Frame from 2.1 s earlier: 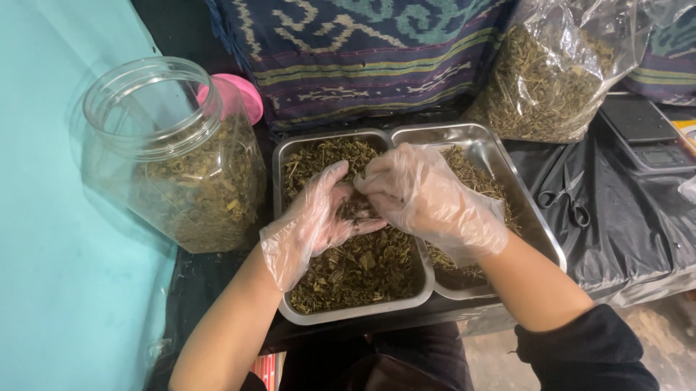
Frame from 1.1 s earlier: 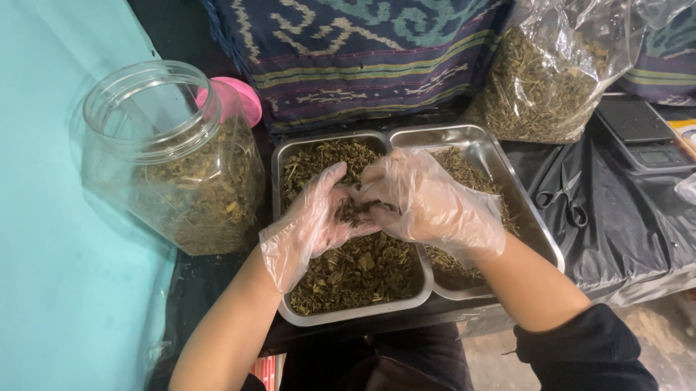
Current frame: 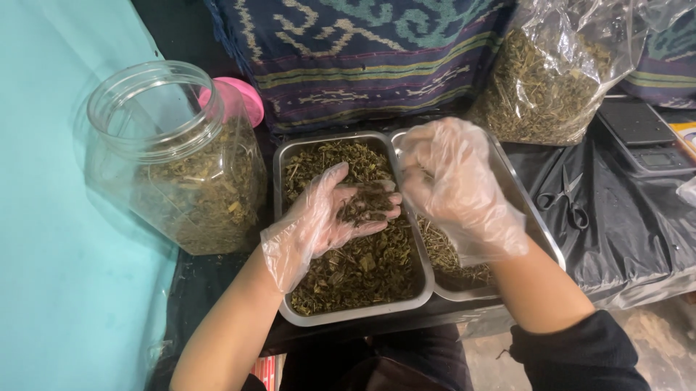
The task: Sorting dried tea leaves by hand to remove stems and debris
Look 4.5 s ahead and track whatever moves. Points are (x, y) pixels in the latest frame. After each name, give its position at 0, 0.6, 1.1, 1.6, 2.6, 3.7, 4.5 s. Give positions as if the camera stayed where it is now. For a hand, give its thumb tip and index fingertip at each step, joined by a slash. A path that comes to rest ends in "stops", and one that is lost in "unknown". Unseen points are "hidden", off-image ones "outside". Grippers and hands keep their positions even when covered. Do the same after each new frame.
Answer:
left hand: (350, 159)/(386, 188) (337, 166)/(368, 189) (351, 160)/(378, 189) (350, 162)/(384, 188) (348, 164)/(382, 187) (340, 172)/(372, 191) (337, 166)/(369, 187)
right hand: (408, 167)/(406, 178) (373, 210)/(371, 204) (383, 196)/(373, 194) (411, 176)/(391, 185) (388, 190)/(383, 197) (351, 211)/(337, 221) (379, 177)/(366, 176)

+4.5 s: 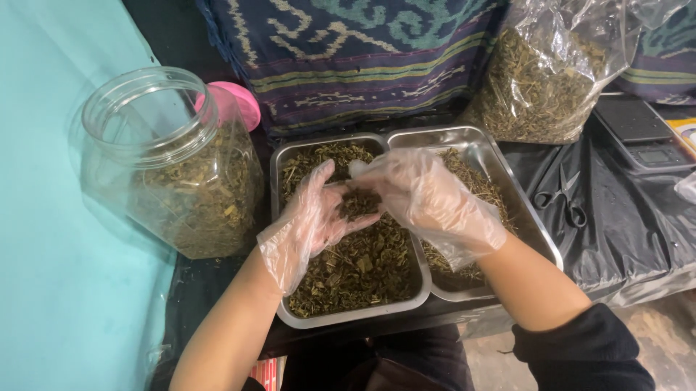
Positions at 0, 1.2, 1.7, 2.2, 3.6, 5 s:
handful of dried tea leaves: hidden hidden hidden hidden (349, 205) (336, 192)
left hand: (333, 167)/(366, 188) outside/(122, 29) (162, 88)/(174, 54) (269, 61)/(280, 83) (339, 165)/(370, 182) (325, 169)/(347, 171)
right hand: (373, 178)/(360, 177) (359, 224)/(361, 227) (367, 214)/(357, 218) (383, 203)/(369, 198) (380, 207)/(365, 202) (378, 205)/(366, 206)

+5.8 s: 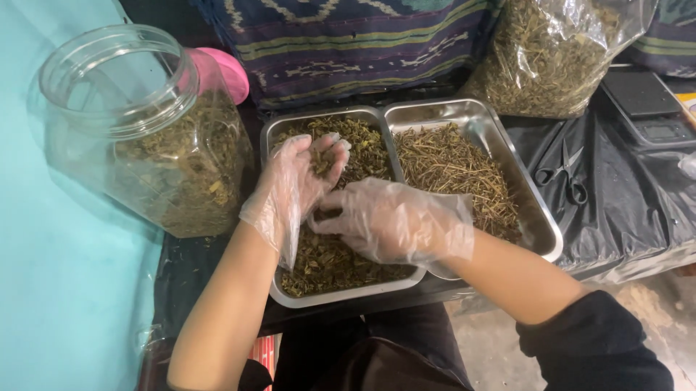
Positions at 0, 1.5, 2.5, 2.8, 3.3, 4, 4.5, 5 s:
handful of dried tea leaves: (322, 160) (322, 162) (350, 173) (327, 164) (330, 165) (347, 177) (328, 163) (348, 179)
left hand: (311, 137)/(331, 139) (312, 139)/(332, 141) (331, 144)/(363, 155) (318, 138)/(341, 141) (321, 139)/(343, 145) (334, 148)/(363, 158) (316, 140)/(338, 142) (338, 148)/(365, 158)
right hand: (347, 218)/(329, 219) (379, 184)/(364, 187) (382, 165)/(372, 161) (375, 186)/(365, 186) (386, 184)/(366, 180) (369, 168)/(362, 171) (390, 202)/(376, 194) (366, 179)/(364, 177)

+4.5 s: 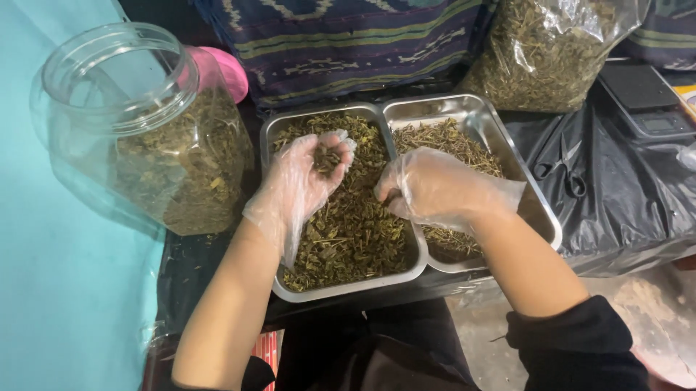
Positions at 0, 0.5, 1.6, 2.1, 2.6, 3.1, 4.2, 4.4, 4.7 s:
handful of dried tea leaves: (326, 159) (347, 174) (333, 165) (324, 162) (322, 160) (338, 166) (341, 171) (335, 167) (314, 158)
left hand: (314, 136)/(336, 137) (336, 143)/(364, 152) (324, 142)/(346, 146) (319, 137)/(338, 141) (316, 137)/(334, 140) (327, 137)/(347, 142) (332, 139)/(348, 147) (322, 137)/(343, 145) (310, 135)/(326, 138)
right hand: (389, 195)/(375, 188) (365, 172)/(362, 170) (369, 166)/(363, 167) (382, 171)/(371, 172) (365, 183)/(350, 176) (379, 153)/(364, 145) (369, 156)/(363, 157) (361, 174)/(353, 181) (347, 230)/(324, 215)

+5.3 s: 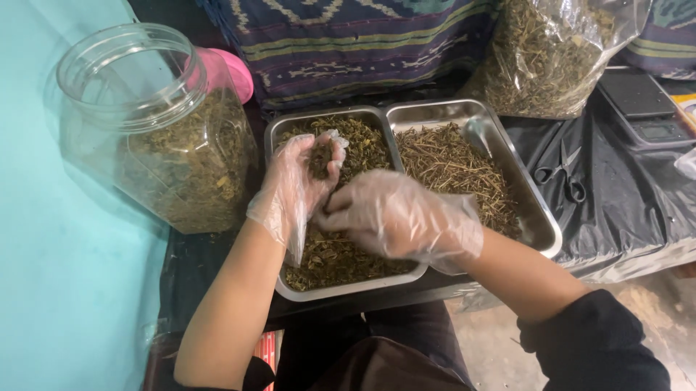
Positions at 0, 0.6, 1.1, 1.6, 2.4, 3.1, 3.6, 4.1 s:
handful of dried tea leaves: (320, 159) (320, 159) (319, 160) (321, 160) (345, 170) (324, 162) (324, 162) (341, 173)
left hand: (315, 137)/(329, 139) (315, 137)/(329, 139) (315, 138)/(329, 140) (317, 138)/(331, 140) (332, 138)/(352, 144) (321, 139)/(335, 140) (321, 139)/(335, 140) (336, 141)/(351, 153)
right hand: (352, 227)/(328, 223) (370, 180)/(360, 183) (370, 189)/(353, 197) (372, 174)/(361, 173) (366, 184)/(358, 180) (369, 199)/(365, 198) (365, 193)/(356, 188) (378, 173)/(366, 171)

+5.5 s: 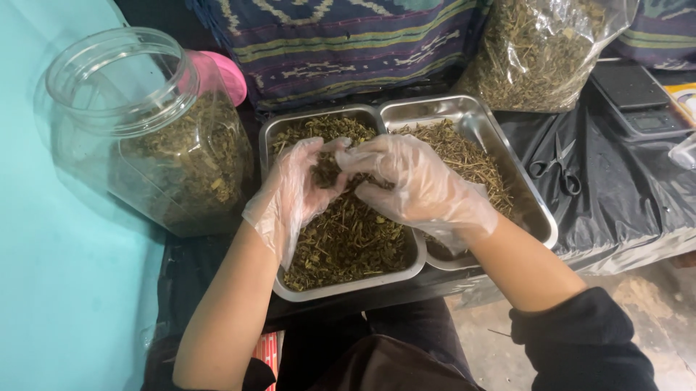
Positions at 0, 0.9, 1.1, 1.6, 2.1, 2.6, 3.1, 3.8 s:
left hand: (320, 140)/(338, 144) (316, 138)/(332, 141) (317, 140)/(333, 142) (330, 142)/(347, 150) (316, 140)/(331, 142) (321, 140)/(339, 143) (336, 145)/(354, 152) (316, 138)/(331, 140)
right hand: (373, 197)/(365, 194) (376, 165)/(366, 162) (382, 162)/(368, 161) (363, 171)/(344, 155) (369, 171)/(360, 172) (378, 158)/(366, 152) (364, 162)/(352, 153) (362, 166)/(359, 169)

